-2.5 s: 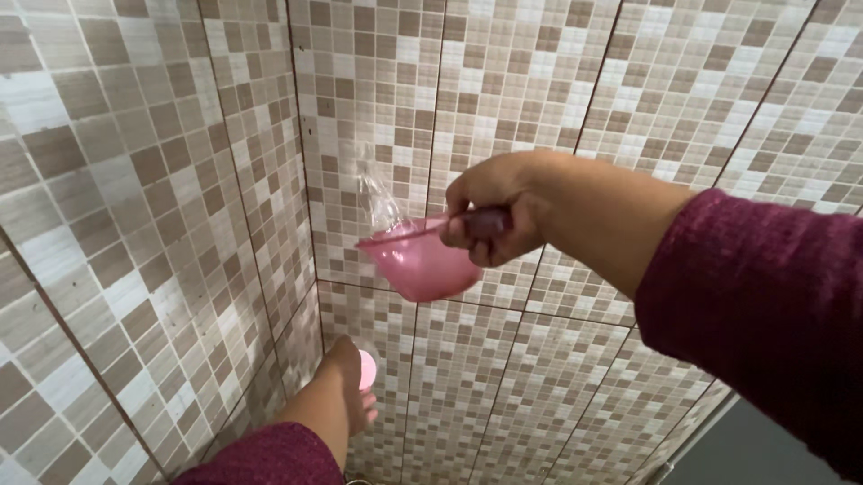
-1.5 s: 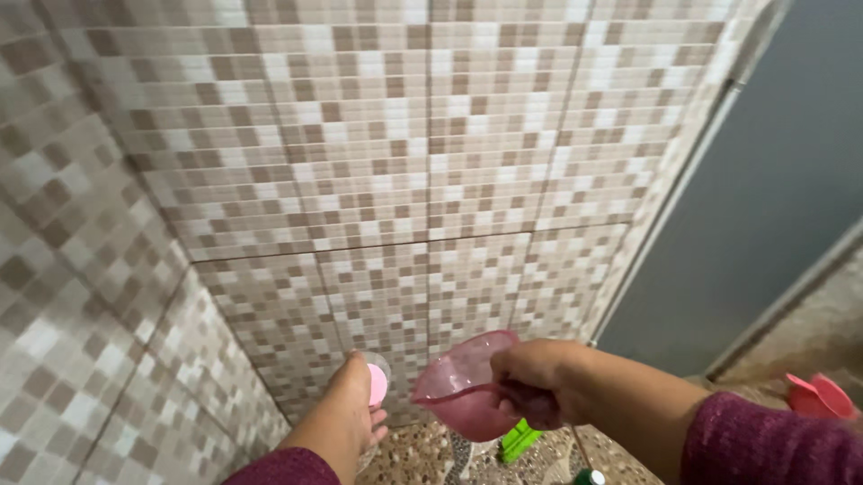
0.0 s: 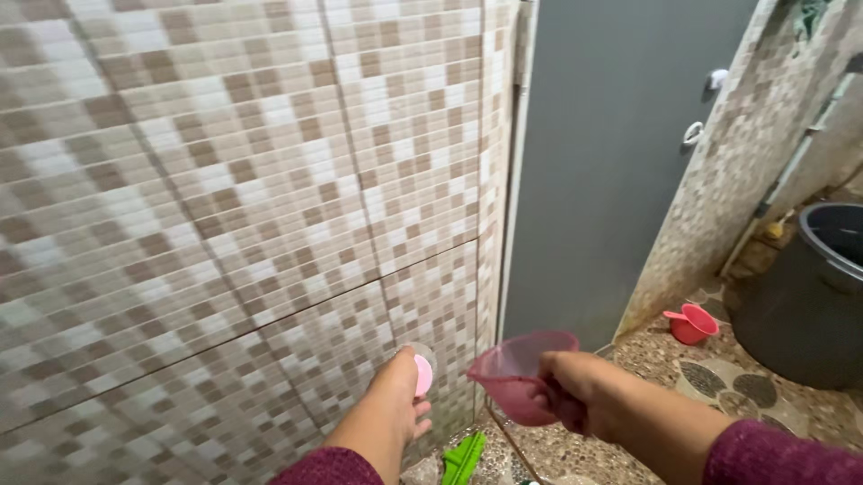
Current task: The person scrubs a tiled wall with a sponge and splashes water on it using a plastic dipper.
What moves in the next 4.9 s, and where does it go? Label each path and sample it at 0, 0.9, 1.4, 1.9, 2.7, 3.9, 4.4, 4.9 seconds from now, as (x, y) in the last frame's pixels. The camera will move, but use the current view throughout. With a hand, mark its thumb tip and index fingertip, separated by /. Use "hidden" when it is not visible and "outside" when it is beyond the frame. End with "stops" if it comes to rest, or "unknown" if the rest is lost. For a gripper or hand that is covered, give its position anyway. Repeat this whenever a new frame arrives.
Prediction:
translucent pink plastic dipper: (523, 377) (559, 287) (511, 275) (493, 279) (466, 297) (520, 290) (533, 289) (546, 282)
round scrubbing sponge with pink handle: (423, 373) (483, 307) (451, 307) (438, 297) (412, 311) (442, 318) (468, 323) (484, 326)
left hand: (408, 348)/(416, 370) (472, 282)/(479, 305) (440, 286)/(446, 308) (444, 286)/(441, 298) (411, 300)/(410, 306) (449, 309)/(435, 316) (478, 318)/(467, 324) (495, 322)/(487, 323)
right hand: (542, 371)/(541, 385) (580, 282)/(582, 296) (550, 268)/(541, 286) (543, 261)/(535, 278) (514, 264)/(514, 279) (551, 263)/(555, 271) (565, 260)/(565, 270) (582, 255)/(583, 264)

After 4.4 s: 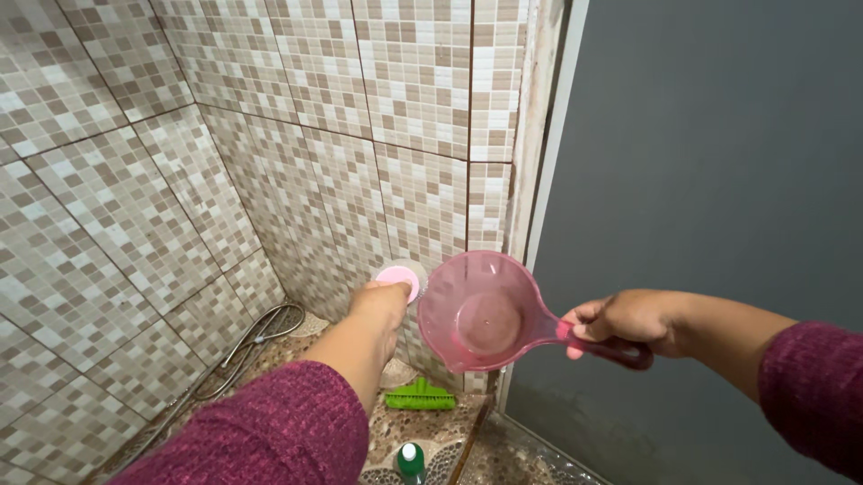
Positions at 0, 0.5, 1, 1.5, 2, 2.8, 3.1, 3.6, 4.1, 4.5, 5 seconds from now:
translucent pink plastic dipper: (485, 313) (519, 326) (627, 373) (808, 434) outside outside hidden hidden hidden hidden hidden
round scrubbing sponge with pink handle: (401, 282) (421, 303) (498, 339) (634, 376) outside outside outside outside hidden outside outside
left hand: (411, 285)/(408, 285) (432, 310)/(434, 307) (508, 344)/(508, 339) (651, 382)/(634, 373) outside/(862, 444) outside outside outside unknown
right hand: (575, 328)/(564, 341) (617, 350)/(606, 362) (730, 440)/(718, 457) outside outside unknown

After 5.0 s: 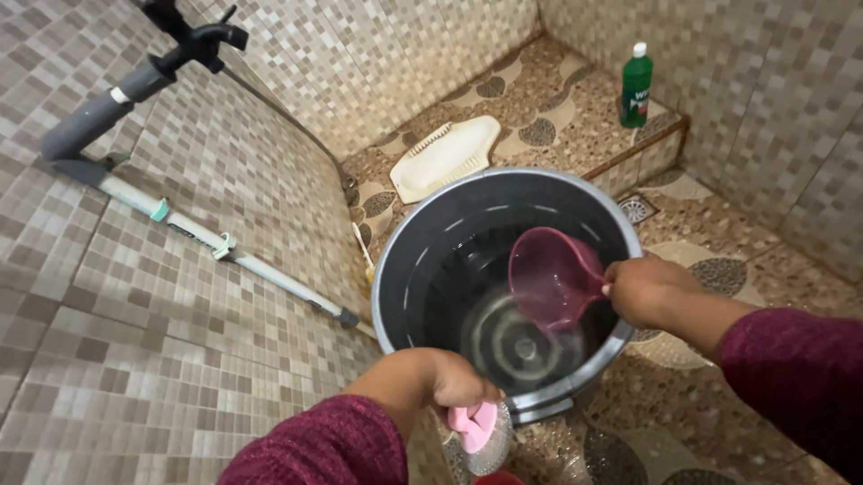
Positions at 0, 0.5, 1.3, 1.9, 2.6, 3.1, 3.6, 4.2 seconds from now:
translucent pink plastic dipper: (554, 278) (566, 298) (555, 363) (517, 315) (556, 246) (672, 255) outside outside
round scrubbing sponge with pink handle: (481, 431) (499, 424) (502, 414) (516, 378) (582, 375) (684, 404) outside outside
left hand: (501, 395)/(478, 430) (512, 396)/(497, 423) (514, 380)/(498, 408) (455, 293)/(489, 376) (527, 249)/(544, 362) (629, 264)/(647, 390) outside outside
right hand: (606, 291)/(608, 286) (614, 299)/(615, 300) (591, 348)/(600, 350) (587, 311)/(595, 325) (688, 267)/(691, 302) outside outside unknown

